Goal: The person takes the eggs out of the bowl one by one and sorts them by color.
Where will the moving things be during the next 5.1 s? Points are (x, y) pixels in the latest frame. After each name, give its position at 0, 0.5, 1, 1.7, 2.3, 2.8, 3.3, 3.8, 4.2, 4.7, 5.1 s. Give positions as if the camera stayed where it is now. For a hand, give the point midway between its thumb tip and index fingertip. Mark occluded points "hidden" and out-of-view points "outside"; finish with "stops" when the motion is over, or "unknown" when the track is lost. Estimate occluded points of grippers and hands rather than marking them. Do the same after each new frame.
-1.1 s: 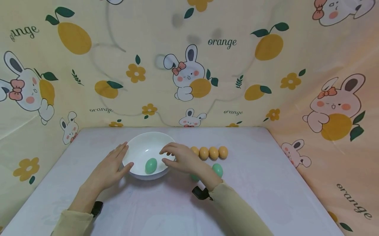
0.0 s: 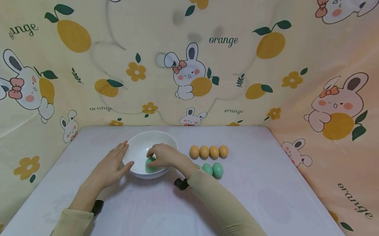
green egg: (151, 165) (150, 164) (150, 163) (151, 157) (156, 152) (170, 150) (186, 148) (201, 149) (210, 153) (222, 158) (228, 162)
right hand: (152, 162) (150, 164) (151, 163) (152, 157) (158, 152) (172, 150) (188, 149) (203, 150) (213, 154) (224, 158) (230, 161)

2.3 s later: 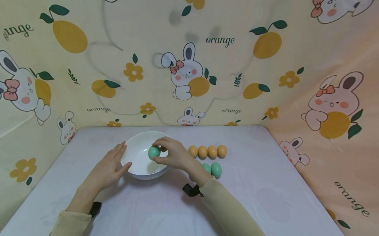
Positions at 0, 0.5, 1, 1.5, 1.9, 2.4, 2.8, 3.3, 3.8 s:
green egg: (154, 153) (168, 150) (184, 148) (198, 150) (208, 153) (220, 158) (226, 162) (227, 167) hidden
right hand: (156, 153) (170, 151) (186, 149) (201, 150) (210, 154) (222, 158) (228, 161) (230, 166) unknown

